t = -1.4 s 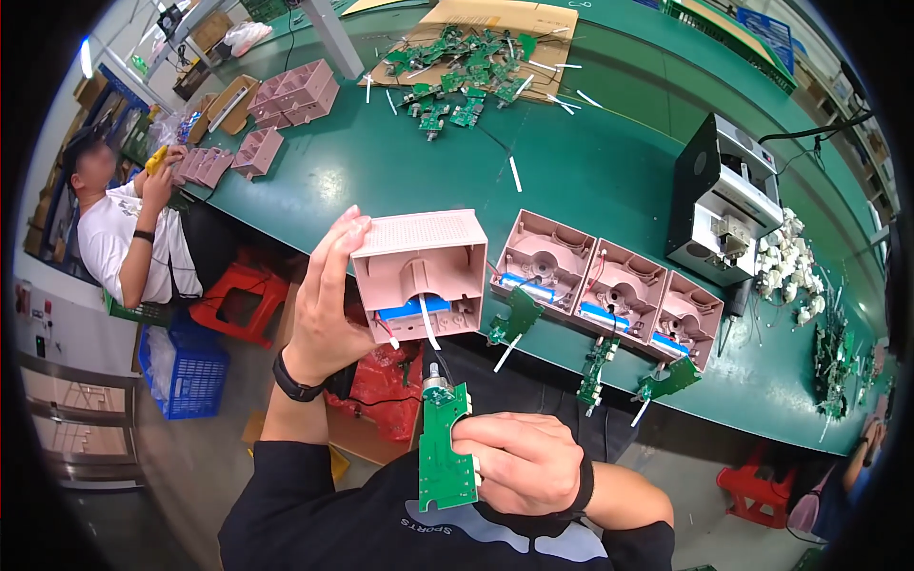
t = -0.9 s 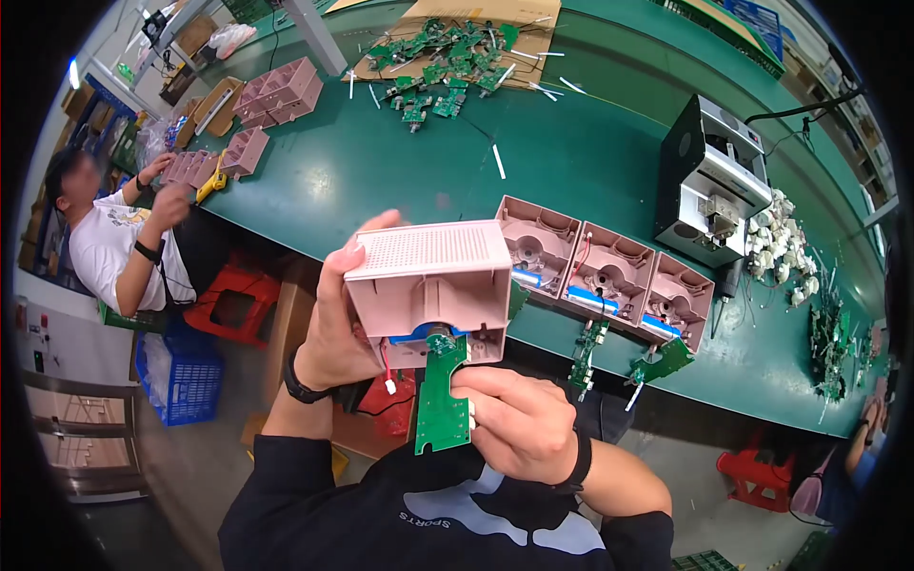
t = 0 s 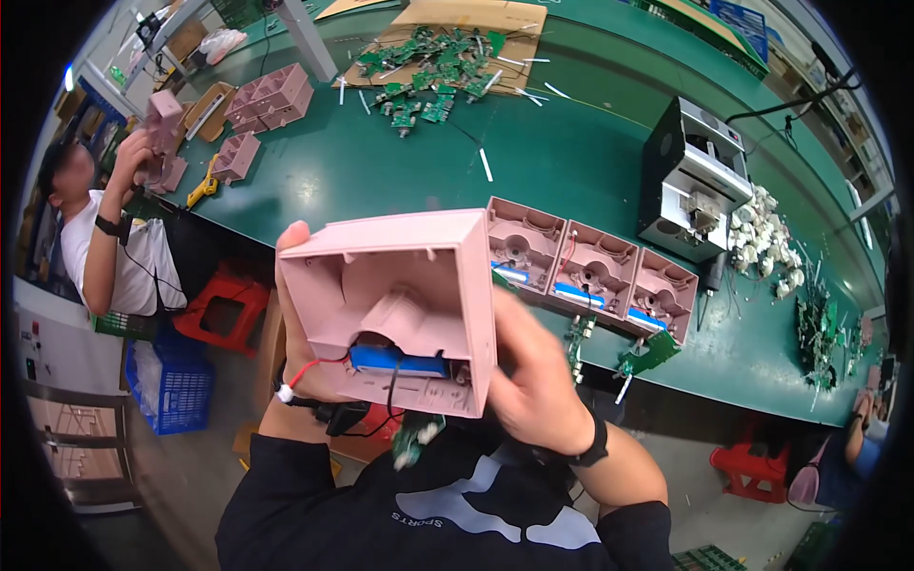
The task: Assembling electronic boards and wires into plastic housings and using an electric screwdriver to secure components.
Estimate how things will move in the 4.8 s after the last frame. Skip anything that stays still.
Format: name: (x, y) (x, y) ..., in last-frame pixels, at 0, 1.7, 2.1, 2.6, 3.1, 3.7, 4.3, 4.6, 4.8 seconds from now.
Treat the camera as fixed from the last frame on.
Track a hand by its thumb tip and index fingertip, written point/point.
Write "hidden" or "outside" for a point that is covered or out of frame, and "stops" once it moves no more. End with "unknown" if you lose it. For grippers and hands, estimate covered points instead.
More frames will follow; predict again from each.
pink plastic housing: (393, 311) (444, 237) (423, 231) (440, 217) stops
green circuit board: (417, 435) (412, 265) stops
left hand: (372, 310)/(331, 207) (413, 263)/(423, 175) (389, 258)/(409, 188) (362, 279)/(373, 203) (473, 377)/(499, 316) (583, 437)/(618, 391) (558, 423)/(585, 377) (568, 430)/(596, 388) (571, 432)/(601, 390)
right hand: (473, 353)/(462, 319) (478, 392)/(496, 387) (721, 302)/(723, 300) (778, 283)/(796, 279) (754, 289)/(773, 270) (749, 304)/(768, 295) (750, 284)/(762, 269) (743, 286)/(755, 275) (781, 275)/(778, 272)

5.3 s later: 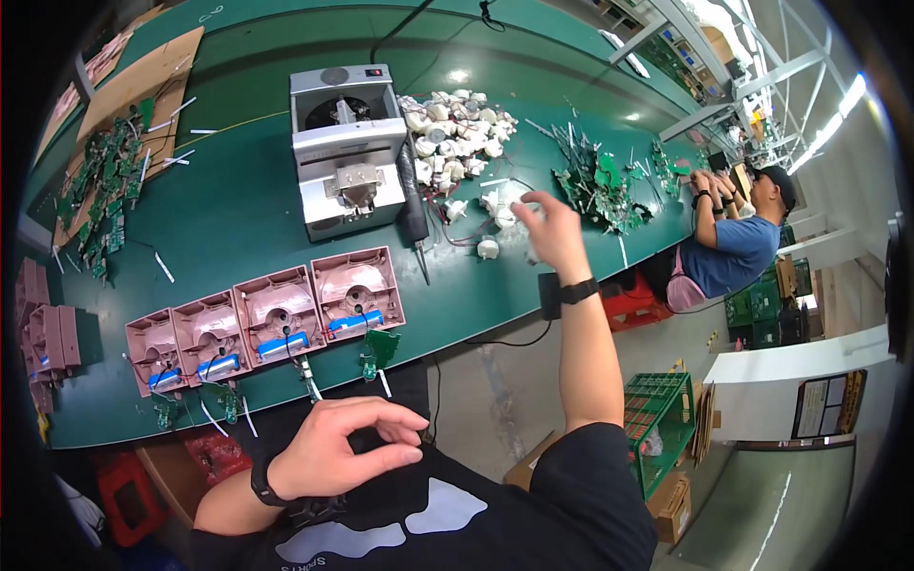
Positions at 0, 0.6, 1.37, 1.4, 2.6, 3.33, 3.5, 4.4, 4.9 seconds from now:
small white motor with wires: hidden hidden (479, 210) (497, 214) (478, 307) (358, 394) (356, 393) (374, 304) (365, 297)
small white motor with wires: hidden (521, 256) (452, 381) (453, 377) (395, 402) (322, 416) (316, 416) (376, 420) (329, 436)
left hand: (413, 455)/(421, 425) (447, 317)/(470, 319) (450, 318)/(483, 339) (447, 316)/(480, 334) (399, 345)/(442, 353) (354, 419)/(358, 384) (356, 412)/(332, 368) (402, 429)/(392, 371) (361, 453)/(367, 442)
right hand: (518, 198)/(528, 193) (531, 206)/(522, 209) (476, 227)/(484, 205) (483, 221)/(493, 198) (486, 324)/(475, 273) (359, 415)/(356, 385) (357, 407)/(360, 373) (389, 311)/(379, 290) (390, 306)/(369, 291)

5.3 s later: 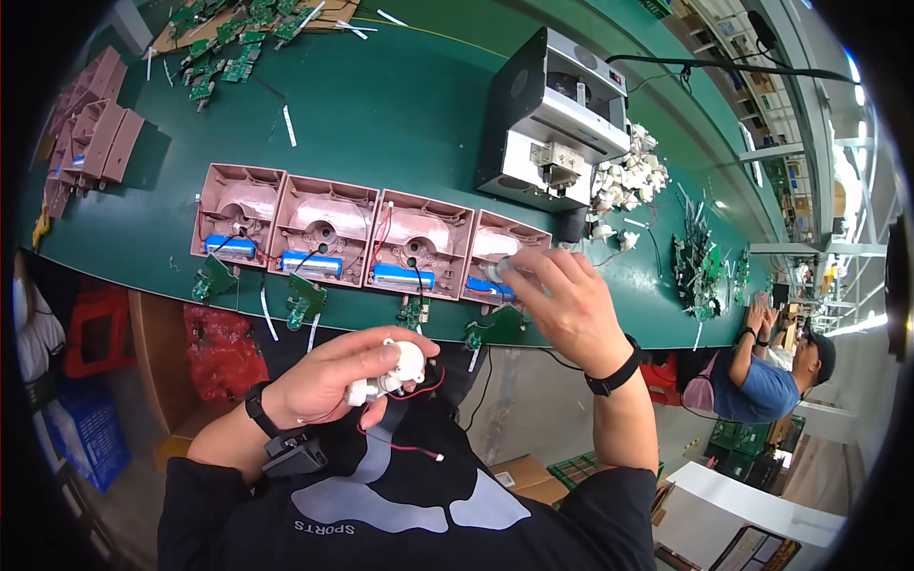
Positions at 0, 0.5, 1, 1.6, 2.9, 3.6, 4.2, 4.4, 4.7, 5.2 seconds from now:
small white motor with wires: (406, 361) (388, 329) (388, 346) (392, 335) (415, 254) stops
small white motor with wires: hidden hidden hidden hidden (334, 332) (343, 348) (345, 351) (336, 356) (332, 253) (330, 239)
small white motor with wires: (364, 390) (351, 373) (344, 383) (353, 386) (316, 371) (318, 365) (322, 384) (315, 388) (285, 355) hidden
left hand: (392, 350)/(428, 356) (377, 330)/(405, 310) (363, 321)/(400, 323) (379, 346)/(401, 342) (336, 343)/(374, 301) (353, 356)/(373, 306) (317, 323)/(374, 351) (308, 323)/(369, 357) (335, 345)/(317, 294) (328, 320)/(311, 264)
right hand: (533, 296)/(513, 276) (467, 353)/(464, 316) (396, 375)/(390, 320) (421, 346)/(407, 324) (444, 306)/(417, 277) (396, 353)/(373, 337) (364, 359)/(348, 319) (361, 377)/(336, 337) (347, 277)/(339, 235) (346, 249)/(343, 220)

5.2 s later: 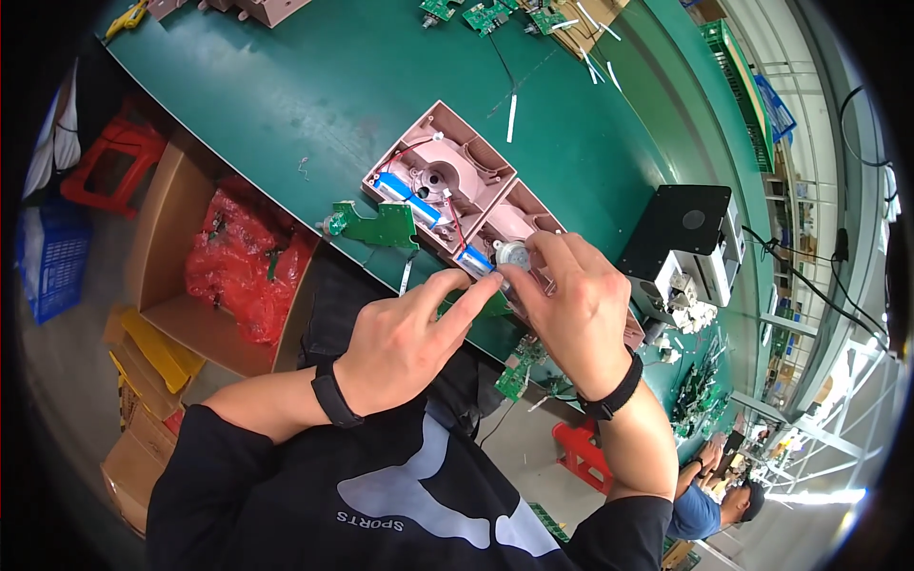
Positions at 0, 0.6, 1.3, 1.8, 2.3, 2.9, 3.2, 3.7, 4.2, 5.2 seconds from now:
small white motor with wires: hidden hidden (453, 308) (456, 348) (428, 363) (373, 199) (425, 175) (435, 164) (431, 177) (426, 179)
left hand: (458, 324)/(495, 274) (454, 325)/(500, 276) (447, 273)/(484, 252) (443, 333)/(464, 296) (422, 390)/(444, 345) (376, 222)/(387, 177) (421, 190)/(431, 150) (425, 179)/(440, 141) (417, 192)/(440, 153) (397, 172)/(447, 136)
right hand: (517, 272)/(536, 249) (521, 291)/(518, 264) (467, 343)/(482, 311) (483, 361)/(492, 347) (464, 361)/(463, 361) (449, 300)/(470, 263) (432, 259)/(459, 218) (427, 255)/(460, 225) (415, 300)/(440, 264) (533, 409)/(551, 377)

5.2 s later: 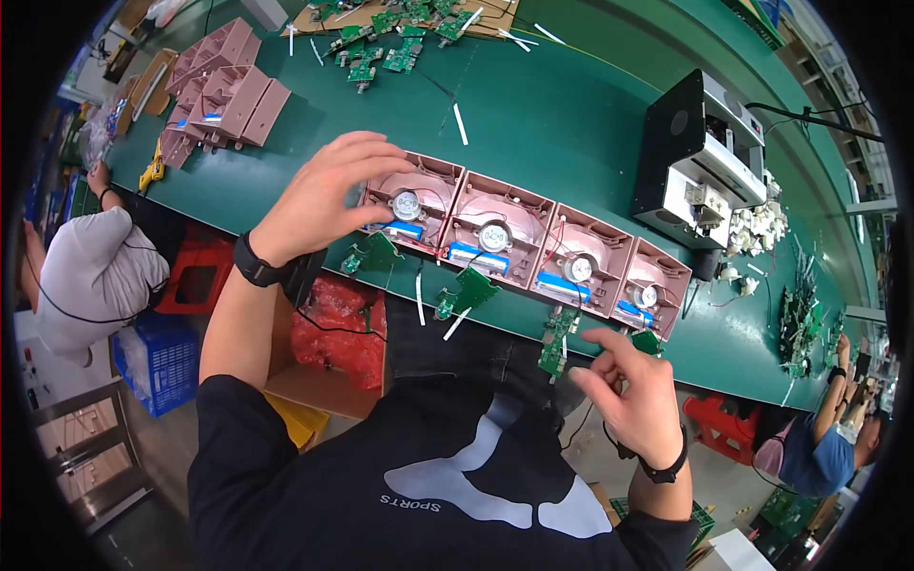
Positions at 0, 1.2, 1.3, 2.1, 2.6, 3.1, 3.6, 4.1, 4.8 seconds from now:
small white motor with wires: (406, 206) (418, 202) (420, 201) (419, 214) (422, 213) (423, 215) (419, 206) stops
left hand: (384, 210)/(403, 168) (408, 206)/(415, 192) (411, 206)/(418, 191) (420, 207)/(429, 191) (421, 206)/(429, 193) (419, 209)/(426, 196) (409, 216)/(420, 194) stops
right hand: (574, 379)/(583, 342) (560, 370)/(566, 338) (560, 371)/(566, 339) (410, 316)/(392, 251) (408, 306)/(391, 250) (419, 295)/(396, 258) (404, 303)/(398, 252) (406, 300)/(394, 251) (415, 290)/(406, 244)

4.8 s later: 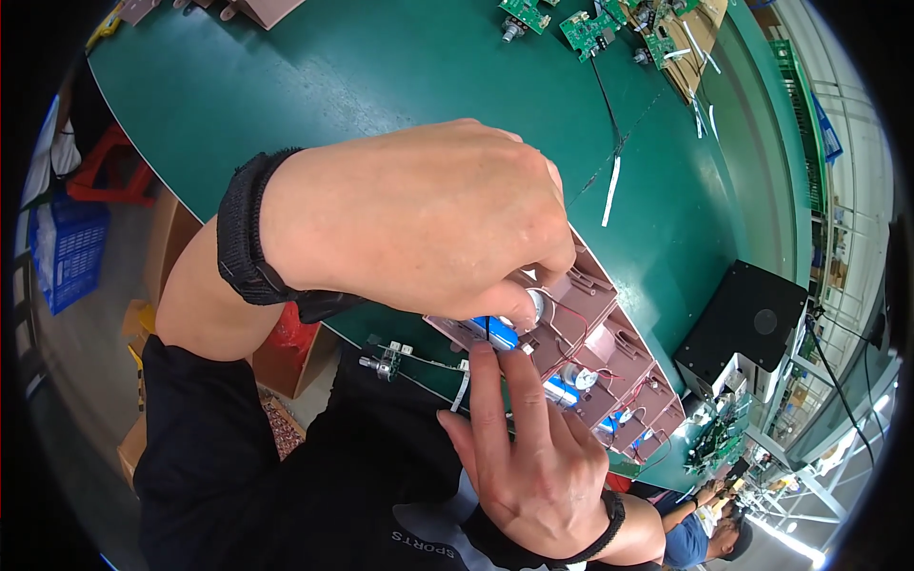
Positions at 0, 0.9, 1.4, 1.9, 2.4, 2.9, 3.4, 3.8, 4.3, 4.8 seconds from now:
green circuit board: (414, 361) (418, 360) (434, 369) (440, 365) (452, 375) (468, 383) (467, 373) (459, 354) stops
small white motor with wires: (531, 305) (532, 306) (541, 306) (539, 305) (549, 293) (548, 296) (553, 289) (552, 288) (545, 290) (541, 293)
left hand: (509, 319)/(523, 279) (506, 309)/(519, 276) (513, 308)/(517, 278) (507, 309)/(522, 278) (527, 298)/(522, 267) (528, 297)/(519, 265) (528, 293)/(523, 261) (532, 287)/(533, 257) (516, 278)/(527, 258) (519, 264)/(543, 251)
right hand: (468, 411)/(480, 350) (512, 394)/(493, 353) (523, 401)/(510, 355) (519, 392)/(503, 359) (525, 378)/(515, 355) (537, 375)/(529, 357) (530, 373)/(531, 347) (514, 372)/(519, 340) (512, 370)/(534, 331) (566, 347)/(581, 329)

